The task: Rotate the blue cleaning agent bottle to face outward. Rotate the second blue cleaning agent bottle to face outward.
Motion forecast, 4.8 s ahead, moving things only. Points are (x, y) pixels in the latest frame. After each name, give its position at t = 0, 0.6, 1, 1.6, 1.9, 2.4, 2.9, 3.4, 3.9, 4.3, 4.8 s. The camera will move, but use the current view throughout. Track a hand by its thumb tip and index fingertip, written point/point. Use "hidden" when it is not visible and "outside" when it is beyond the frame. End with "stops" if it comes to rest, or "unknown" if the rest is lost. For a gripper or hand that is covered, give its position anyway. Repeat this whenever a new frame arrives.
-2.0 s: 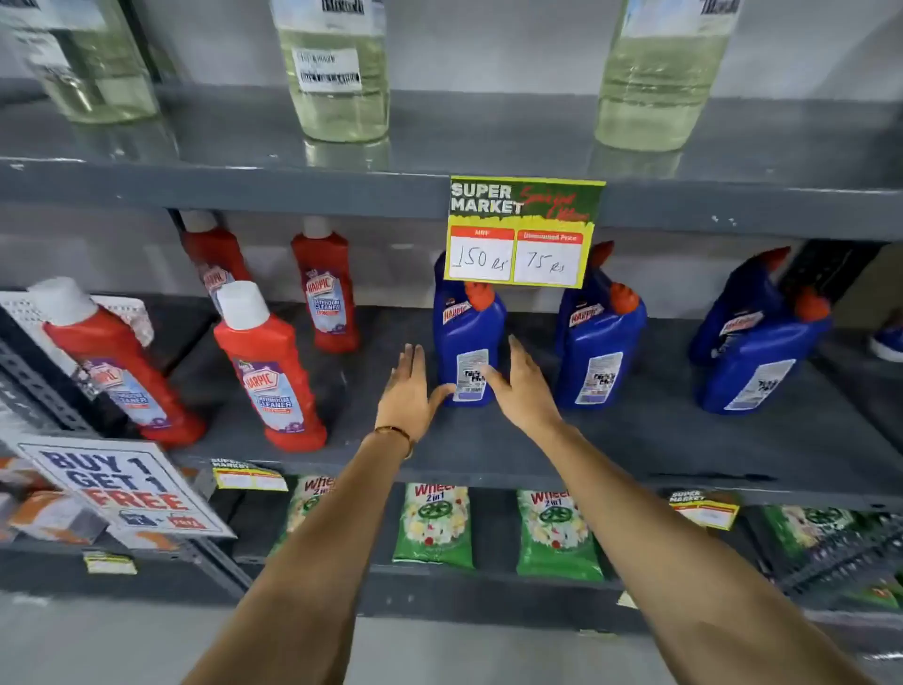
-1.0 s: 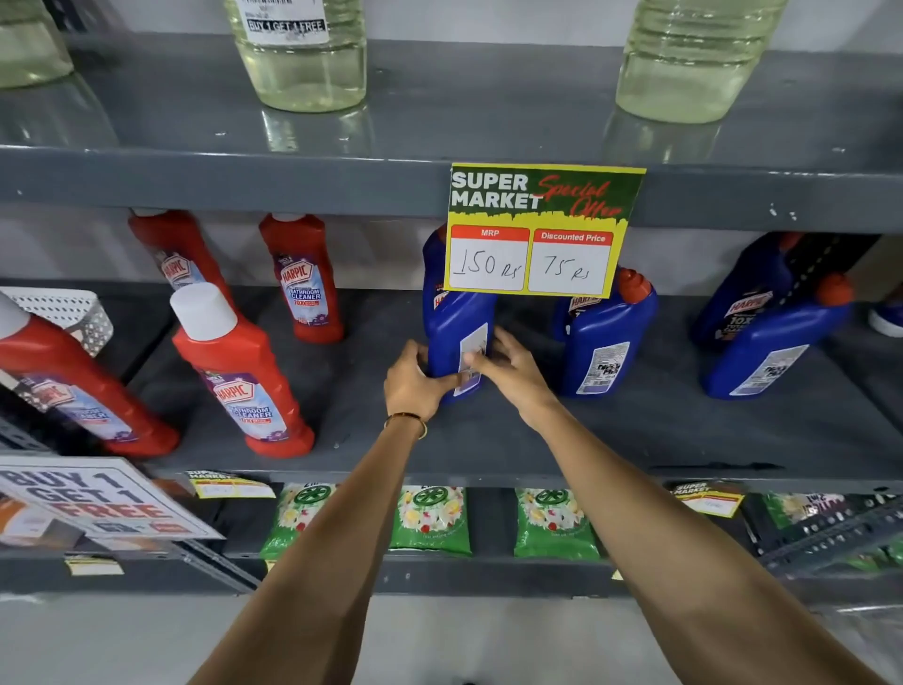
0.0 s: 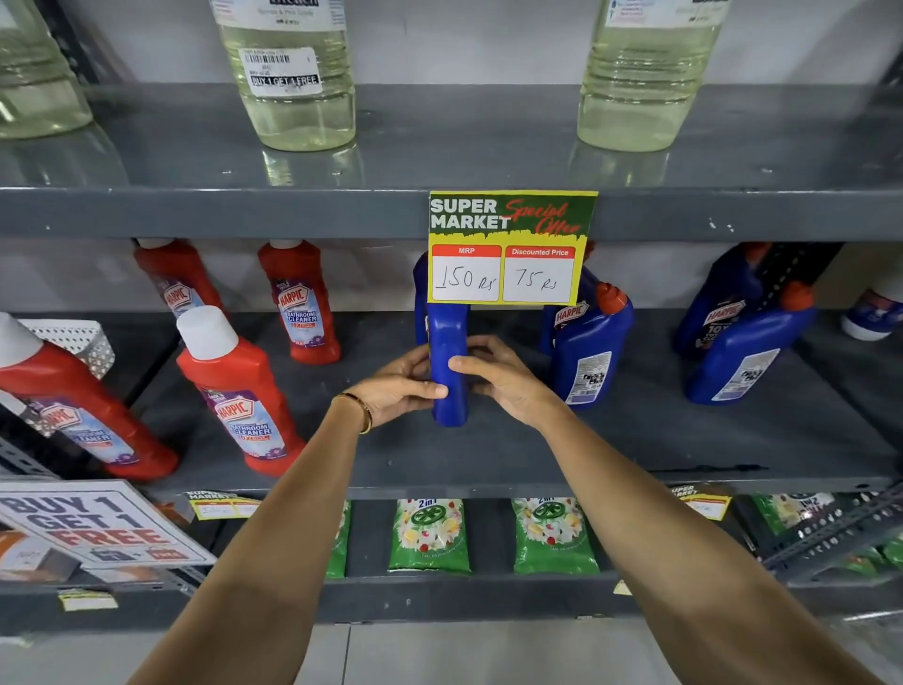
blue Harpic bottle with orange cap: (590, 350) (590, 350) (590, 350) (590, 350) (590, 350) (590, 350) (589, 345) (606, 330) (619, 336) (624, 338) (616, 337)
left hand: (449, 395)/(458, 351) (444, 380)/(420, 348) (438, 392)/(413, 370) (437, 393)/(413, 381) (450, 412)/(430, 405) (554, 387)/(518, 366) (583, 391)/(557, 361) (613, 369)/(575, 359) (607, 355)/(588, 335) (627, 357)/(595, 336) (617, 360)/(575, 339)
right hand: (448, 366)/(454, 348) (450, 359)/(461, 336) (455, 374)/(457, 351) (464, 380)/(480, 352) (501, 394)/(522, 381) (601, 383)/(627, 371) (598, 369)/(595, 352) (603, 341)/(599, 331) (629, 327)/(602, 332) (642, 324)/(611, 331) (627, 341)/(615, 324)

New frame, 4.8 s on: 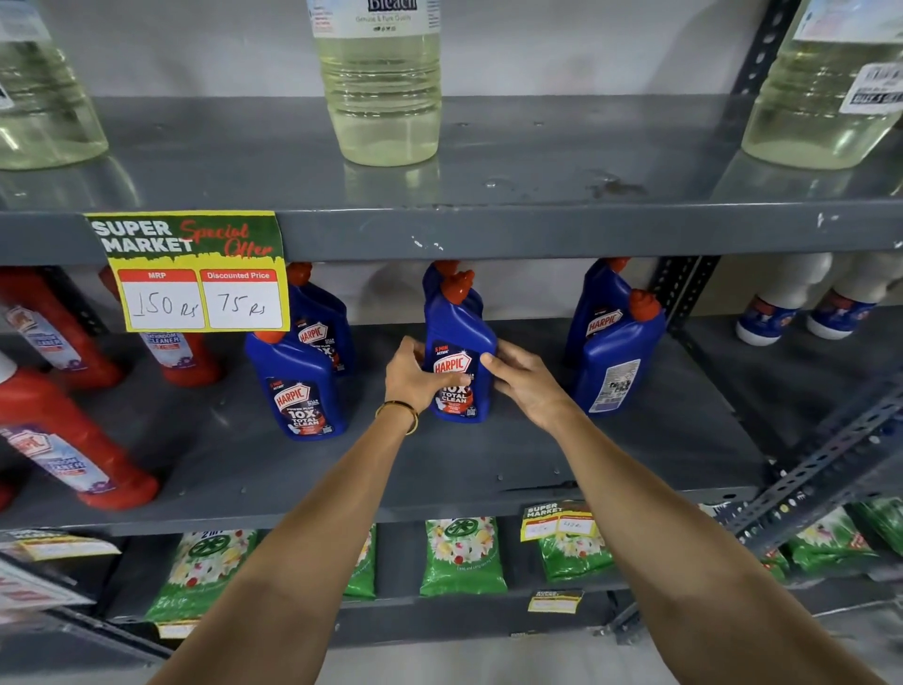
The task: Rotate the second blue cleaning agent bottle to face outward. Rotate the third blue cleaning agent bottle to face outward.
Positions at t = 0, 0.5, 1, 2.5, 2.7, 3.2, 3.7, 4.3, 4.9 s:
blue Harpic bottle with orange cap: (618, 357) (618, 357) (618, 357) (627, 334) (632, 333) (634, 340) (643, 348) (637, 360) (630, 362)
left hand: (471, 377)/(434, 356) (465, 393)/(430, 377) (464, 410)/(431, 405) (633, 350)/(603, 350) (642, 345)/(611, 347) (637, 338)/(622, 336) (653, 350)/(641, 349) (658, 374)/(629, 352) (640, 378)/(611, 364)
right hand: (481, 357)/(473, 338) (481, 374)/(478, 351) (512, 382)/(524, 374) (626, 366)/(631, 332) (618, 388)/(629, 326) (623, 385)/(622, 330) (630, 395)/(615, 355) (634, 397)/(624, 356) (635, 399)/(634, 370)

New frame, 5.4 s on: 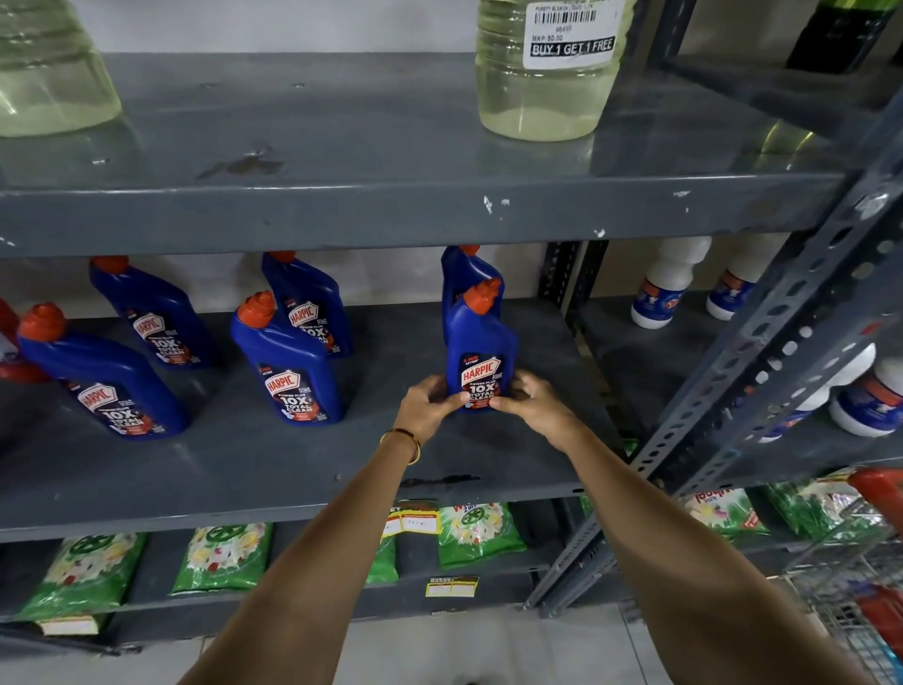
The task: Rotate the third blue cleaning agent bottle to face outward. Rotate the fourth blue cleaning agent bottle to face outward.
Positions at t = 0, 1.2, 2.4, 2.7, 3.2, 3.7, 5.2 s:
blue Harpic bottle with orange cap: (286, 364) (286, 364) (286, 364) (286, 364) (286, 364) (286, 364) (271, 422)
blue Harpic bottle with orange cap: (481, 350) (493, 410) (491, 408) (491, 409) (491, 415) stops
left hand: (470, 396)/(460, 382) (474, 459)/(460, 436) (473, 460)/(458, 440) (473, 463)/(456, 439) (379, 471)/(361, 447) (259, 453)/(255, 437) (262, 467)/(260, 447)
right hand: (488, 404)/(496, 378) (499, 461)/(506, 441) (499, 457)/(509, 437) (504, 461)/(510, 444) (487, 475)/(517, 465) (341, 461)/(386, 449) (299, 464)/(319, 464)

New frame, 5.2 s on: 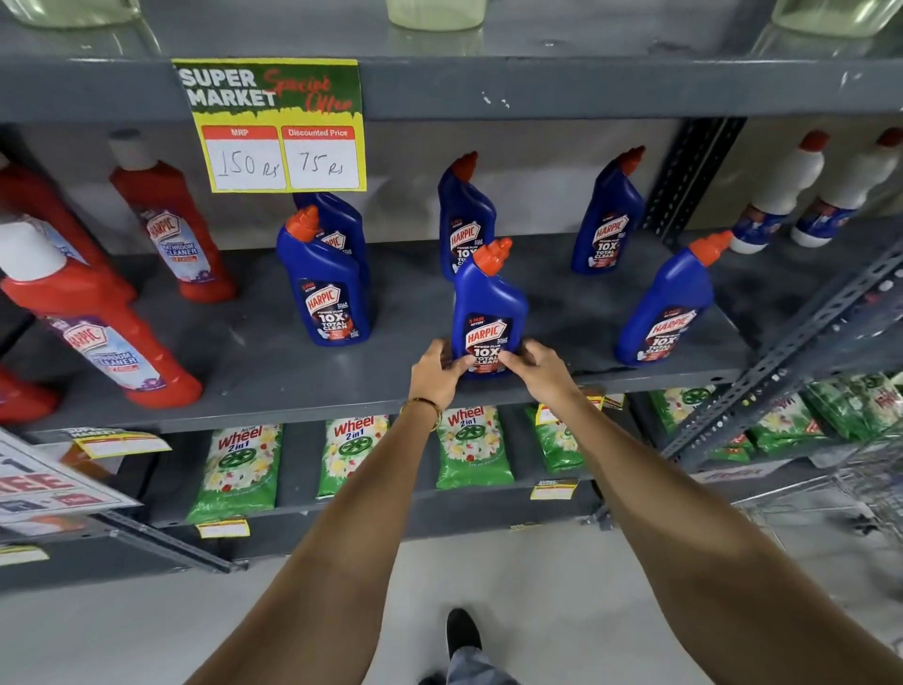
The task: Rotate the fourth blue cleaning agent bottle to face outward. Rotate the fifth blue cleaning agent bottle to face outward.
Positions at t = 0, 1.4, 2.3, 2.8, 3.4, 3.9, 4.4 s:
blue Harpic bottle with orange cap: (325, 284) (325, 284) (325, 284) (323, 280) (321, 322) (318, 330) (318, 330)
left hand: (472, 356)/(457, 344) (427, 364)/(406, 350) (305, 337)/(288, 327) (321, 327)/(317, 319) (313, 363)/(306, 358) (309, 373)/(302, 365) (310, 374)/(303, 368)
right hand: (499, 354)/(506, 358) (501, 359)/(526, 353) (367, 331)/(394, 331) (339, 317)/(349, 317) (340, 360)/(356, 358) (340, 370)/(355, 369) (341, 370)/(355, 368)

